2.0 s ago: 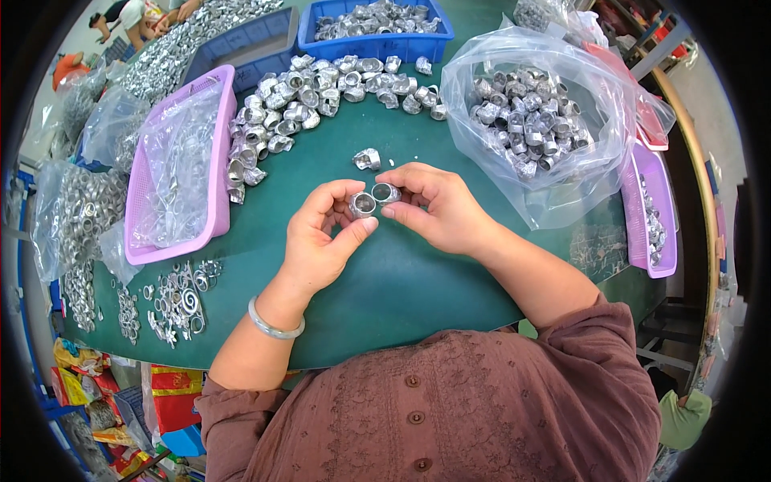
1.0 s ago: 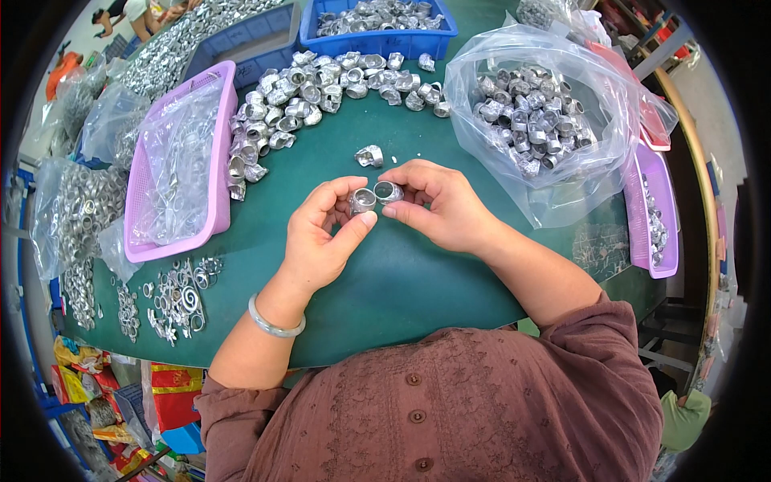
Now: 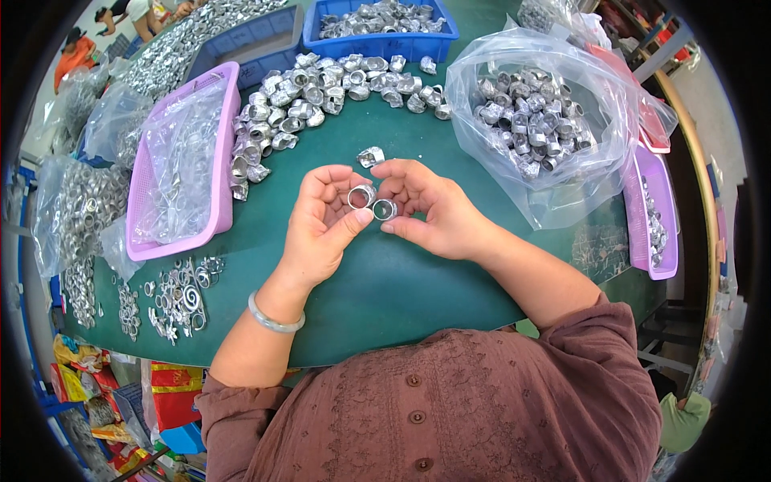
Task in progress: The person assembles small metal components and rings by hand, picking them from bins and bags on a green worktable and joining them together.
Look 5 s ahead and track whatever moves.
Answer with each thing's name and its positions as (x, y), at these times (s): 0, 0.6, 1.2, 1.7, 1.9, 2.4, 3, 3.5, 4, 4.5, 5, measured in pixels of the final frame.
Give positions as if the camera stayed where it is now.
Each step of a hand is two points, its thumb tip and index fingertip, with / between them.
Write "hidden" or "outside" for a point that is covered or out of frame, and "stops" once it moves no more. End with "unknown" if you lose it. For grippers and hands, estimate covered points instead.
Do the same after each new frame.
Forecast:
silver metal ring: (360, 196) (376, 192) (374, 192) (386, 194) (385, 193) (382, 198) stops
silver metal ring: (384, 210) (379, 215) (367, 215) (362, 207) stops
left hand: (367, 210)/(362, 170) (369, 214)/(371, 175) (354, 206)/(363, 177) (351, 199)/(354, 168) (373, 219)/(366, 171) (367, 222)/(362, 189) (366, 218)/(367, 187) (365, 217)/(368, 187) (367, 219)/(364, 180) (365, 218)/(363, 173) (367, 220)/(361, 172)
right hand: (388, 227)/(375, 177) (377, 226)/(372, 172) (382, 216)/(371, 176) (386, 208)/(385, 181) (387, 206)/(386, 181) (387, 216)/(380, 186) (385, 217)/(379, 186) (384, 217)/(378, 187) (387, 212)/(380, 182) stops

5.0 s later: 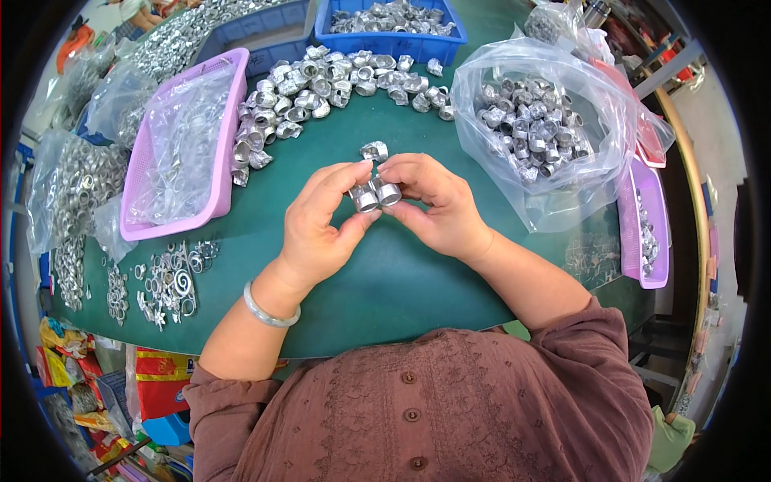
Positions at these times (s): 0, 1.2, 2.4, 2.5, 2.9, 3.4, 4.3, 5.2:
silver metal ring: (388, 193) (399, 210) hidden hidden hidden hidden hidden hidden
silver metal ring: (365, 198) (377, 209) hidden hidden hidden hidden hidden hidden
pile of silver rings: (319, 84) (319, 84) (319, 84) (319, 84) (329, 86) (330, 113) (327, 156) (363, 146)
left hand: (367, 212)/(366, 163) (388, 228)/(370, 163) (336, 172)/(331, 153) (334, 159)/(320, 136) (330, 68)/(291, 49) (341, 111)/(312, 88) (321, 196)/(287, 155) (352, 216)/(343, 191)
right hand: (391, 206)/(386, 178) (383, 226)/(364, 191) (548, 116)/(554, 90) (539, 106)/(542, 78) (329, 62)/(330, 46) (329, 92)/(329, 90) (290, 134)/(284, 120) (395, 218)/(392, 201)

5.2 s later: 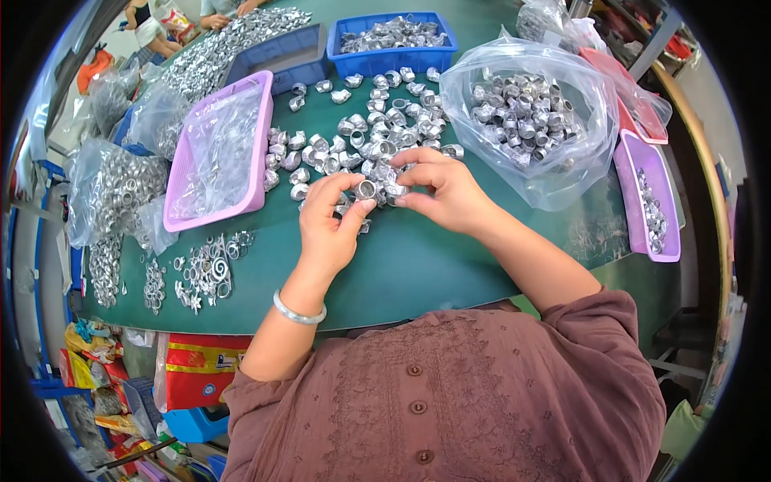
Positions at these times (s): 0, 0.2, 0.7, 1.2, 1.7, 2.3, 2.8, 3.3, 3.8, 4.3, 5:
silver metal ring: (366, 190) (379, 200) (401, 221) (412, 220) (408, 226) (400, 223) (398, 219) (400, 223) (416, 231) (420, 230) hidden
silver metal ring: (394, 189) (407, 196) (428, 202) (430, 206) (422, 209) (415, 208) (417, 207) (420, 208) (431, 215) (436, 219) hidden
left hand: (369, 202)/(359, 182) (382, 212)/(376, 185) (411, 236)/(407, 207) (418, 235)/(417, 193) (395, 222)/(415, 208) (382, 215)/(410, 210) (378, 209)/(412, 211) (376, 211)/(414, 211) (402, 230)/(418, 211) (406, 229)/(421, 207) (360, 157)/(354, 136)
right hand: (404, 202)/(401, 188) (413, 217)/(412, 201) (432, 223)/(434, 183) (434, 224)/(435, 193) (439, 217)/(422, 199) (433, 219)/(418, 197) (429, 225)/(419, 196) (423, 235)/(419, 197) (417, 252)/(412, 203) (420, 252)/(418, 218) (434, 146)/(433, 130)

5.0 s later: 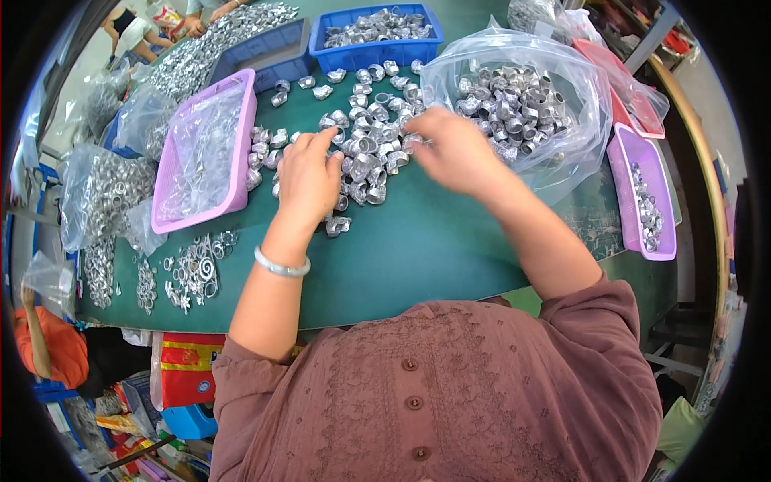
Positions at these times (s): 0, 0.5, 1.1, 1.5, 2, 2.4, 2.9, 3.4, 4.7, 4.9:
silver metal ring: hidden (347, 139) (384, 196) (388, 199) (395, 215) (392, 214) (387, 218) (393, 221) hidden hidden
silver metal ring: hidden (392, 160) (410, 182) (414, 187) (407, 192) (402, 190) (398, 194) (400, 199) hidden hidden
left hand: (342, 154)/(336, 133) (349, 155)/(348, 132) (390, 209)/(371, 151) (391, 217)/(384, 166) (386, 211)/(401, 193) (373, 206)/(397, 194) (372, 201)/(399, 197) (378, 203)/(397, 199) (374, 204)/(365, 179) (380, 205)/(373, 186)
right hand: (416, 142)/(416, 125) (391, 159)/(390, 158) (427, 180)/(404, 168) (428, 201)/(404, 174) (417, 195)/(406, 192) (413, 209)/(402, 191) (408, 224)/(399, 195) (398, 236)/(405, 194) (518, 111)/(512, 80) (406, 173)/(402, 155)

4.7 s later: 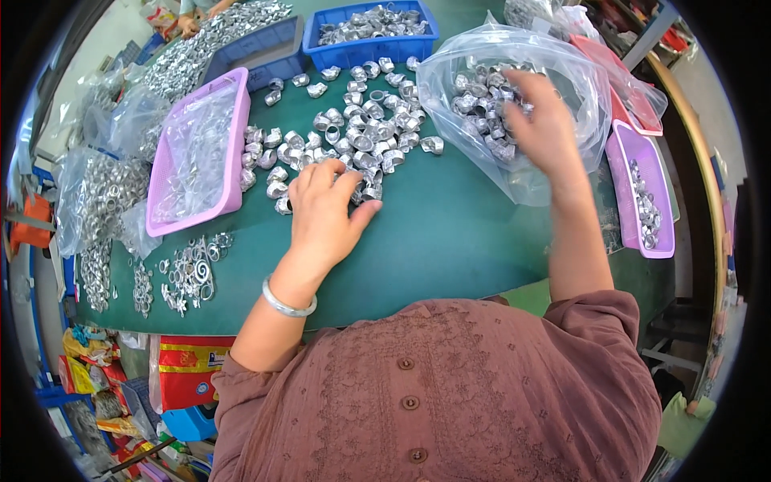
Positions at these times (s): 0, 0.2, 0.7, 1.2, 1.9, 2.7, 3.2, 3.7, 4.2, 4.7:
silver ring with casting stub: hidden hidden hidden (376, 192) (358, 189) (355, 196) (351, 178) (309, 203) hidden hidden
left hand: (367, 204)/(357, 179) (374, 206)/(365, 186) (362, 233)/(349, 217) (374, 221)/(357, 191) (343, 186)/(359, 190) (341, 193)/(362, 181) (341, 187)/(358, 183) (314, 201)/(311, 185) (348, 173)/(336, 158) (357, 167)/(358, 157)
right hand: (513, 107)/(506, 75) (399, 173)/(395, 154) (386, 188)/(384, 180) (392, 190)/(383, 188) (381, 203)/(383, 190) (382, 202)/(385, 195) (366, 166)/(371, 170) (370, 49)/(368, 39) (376, 167)/(365, 158) (395, 169)/(384, 154)

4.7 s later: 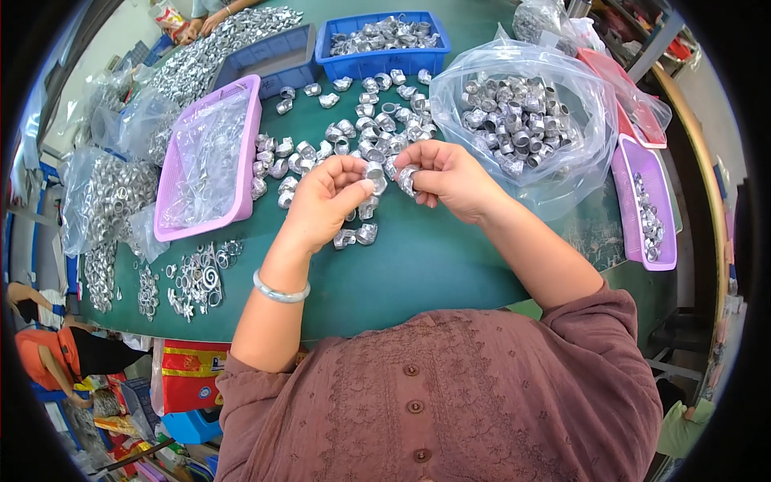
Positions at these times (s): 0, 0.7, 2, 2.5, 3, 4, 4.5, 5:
silver metal ring: (375, 178) (380, 199) (386, 215) (385, 214) (392, 217) hidden hidden hidden
silver metal ring: (408, 180) (403, 201) (409, 207) (407, 205) (411, 200) hidden hidden hidden
silver metal ring: hidden hidden hidden hidden hidden hidden (371, 165) (380, 197)
silver metal ring: hidden hidden hidden hidden hidden hidden (412, 154) (410, 192)
left hand: (370, 180)/(371, 169) (368, 200)/(376, 178) (388, 236)/(370, 177) (389, 235)/(367, 176) (394, 234)/(376, 177) (366, 168)/(373, 141) (378, 183)/(372, 156) (391, 211)/(377, 186)
right hand: (407, 182)/(396, 167) (411, 203)/(394, 186) (417, 216)/(410, 167) (414, 217)/(409, 166) (411, 226)/(394, 210) (410, 143)/(393, 136) (411, 172)/(406, 152) (414, 210)/(415, 167)

